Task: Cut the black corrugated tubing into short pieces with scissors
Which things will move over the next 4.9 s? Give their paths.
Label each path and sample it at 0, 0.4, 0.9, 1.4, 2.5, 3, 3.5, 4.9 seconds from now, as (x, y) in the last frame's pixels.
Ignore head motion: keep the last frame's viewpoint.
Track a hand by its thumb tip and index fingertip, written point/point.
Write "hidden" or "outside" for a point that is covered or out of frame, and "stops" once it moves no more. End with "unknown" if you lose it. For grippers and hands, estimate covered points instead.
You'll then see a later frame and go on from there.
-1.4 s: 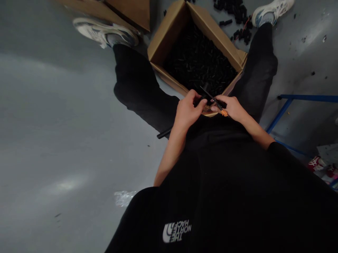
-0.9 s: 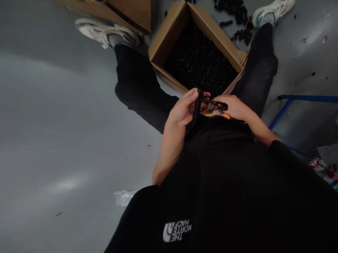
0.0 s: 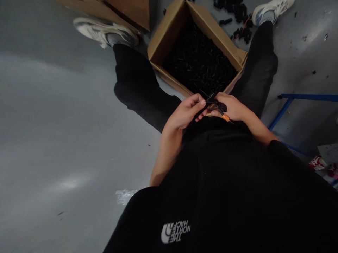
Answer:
black scissors with orange accent: (219, 109) (215, 106) (218, 101) (217, 111) (191, 94) (209, 100) (220, 97) (223, 104)
black corrugated tubing: (198, 115) (195, 109) (174, 114) (206, 107) (169, 97) (193, 105) (193, 96) (196, 110)
left hand: (209, 101)/(201, 107) (210, 100)/(201, 104) (197, 95)/(189, 94) (215, 105)/(210, 106) (181, 87)/(183, 90) (207, 100)/(205, 96) (199, 89)/(197, 84) (204, 84)/(198, 96)
right hand: (209, 114)/(208, 104) (207, 112)/(210, 103) (210, 107)/(212, 103) (217, 115)/(212, 105) (218, 111)/(204, 95) (214, 106)/(212, 95) (217, 103)/(220, 93) (218, 112)/(225, 103)

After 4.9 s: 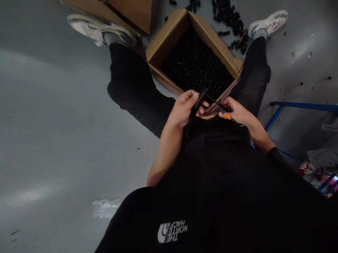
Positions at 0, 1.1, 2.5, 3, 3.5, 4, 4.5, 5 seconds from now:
black scissors with orange accent: (220, 108) (214, 108) (210, 107) (214, 109) (218, 107) (215, 102) (214, 109) (214, 106)
black corrugated tubing: (194, 112) (193, 115) (191, 107) (194, 109) (184, 100) (188, 110) (192, 110) (191, 107)
left hand: (202, 88)/(197, 98) (204, 101)/(197, 105) (206, 103)/(196, 104) (208, 106)/(199, 106) (194, 95)/(189, 95) (188, 88)/(188, 95) (191, 89)/(191, 95) (198, 96)/(191, 99)
right hand: (215, 115)/(221, 107) (209, 118)/(219, 107) (206, 117)/(218, 108) (209, 119)/(219, 108) (211, 114)/(222, 107) (207, 106)/(214, 106) (209, 117)/(215, 105) (208, 115)/(218, 105)

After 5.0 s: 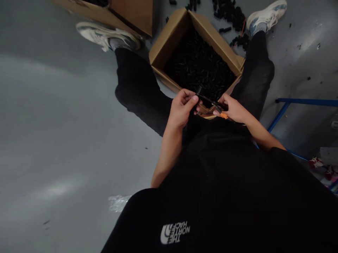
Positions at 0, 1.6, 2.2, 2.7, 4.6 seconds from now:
black corrugated tubing: (193, 108) (188, 108) (196, 106) (197, 114) (202, 112)
left hand: (199, 97)/(193, 99) (192, 95)/(190, 94) (196, 91)/(200, 98) (206, 102)/(204, 110) (208, 101)/(207, 109)

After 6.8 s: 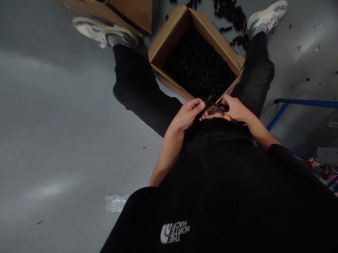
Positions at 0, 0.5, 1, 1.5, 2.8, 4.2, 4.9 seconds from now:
left hand: (208, 102)/(204, 111) (207, 99)/(202, 109) (207, 100)/(204, 110) (207, 100)/(204, 108) (211, 102)/(208, 105) (209, 101)/(207, 103) (209, 102)/(205, 113)

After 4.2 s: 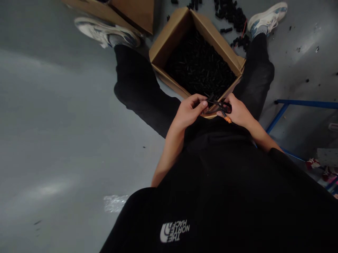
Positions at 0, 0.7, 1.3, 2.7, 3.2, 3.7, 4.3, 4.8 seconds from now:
black corrugated tubing: (200, 105) (202, 111) (200, 110) (207, 111) (204, 112) (202, 112) (202, 109) (202, 108)
left hand: (209, 101)/(207, 103) (210, 102)/(205, 113) (203, 100)/(202, 103) (213, 105)/(212, 112) (208, 106)/(209, 115) (209, 104)/(205, 110) stops

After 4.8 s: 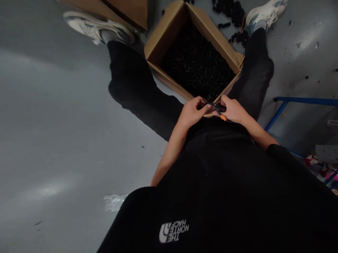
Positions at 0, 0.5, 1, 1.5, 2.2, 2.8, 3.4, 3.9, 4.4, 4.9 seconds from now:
black scissors with orange accent: (217, 109) (219, 108) (220, 108) (224, 109) (222, 108) (221, 110) (222, 110) (218, 108) (219, 108) (221, 106)
black corrugated tubing: (201, 106) (200, 104) (200, 105) (197, 105) (202, 104) (204, 110) (205, 112) (199, 106) (202, 107) (197, 104)
left hand: (210, 106)/(206, 107) (210, 104)/(205, 106) (213, 104)/(207, 105) (196, 93)/(200, 96) (206, 96)/(202, 103) (207, 103)/(205, 107) (210, 104)/(205, 108) (211, 103)/(202, 106) (214, 105)/(203, 107) (208, 102)/(200, 102)

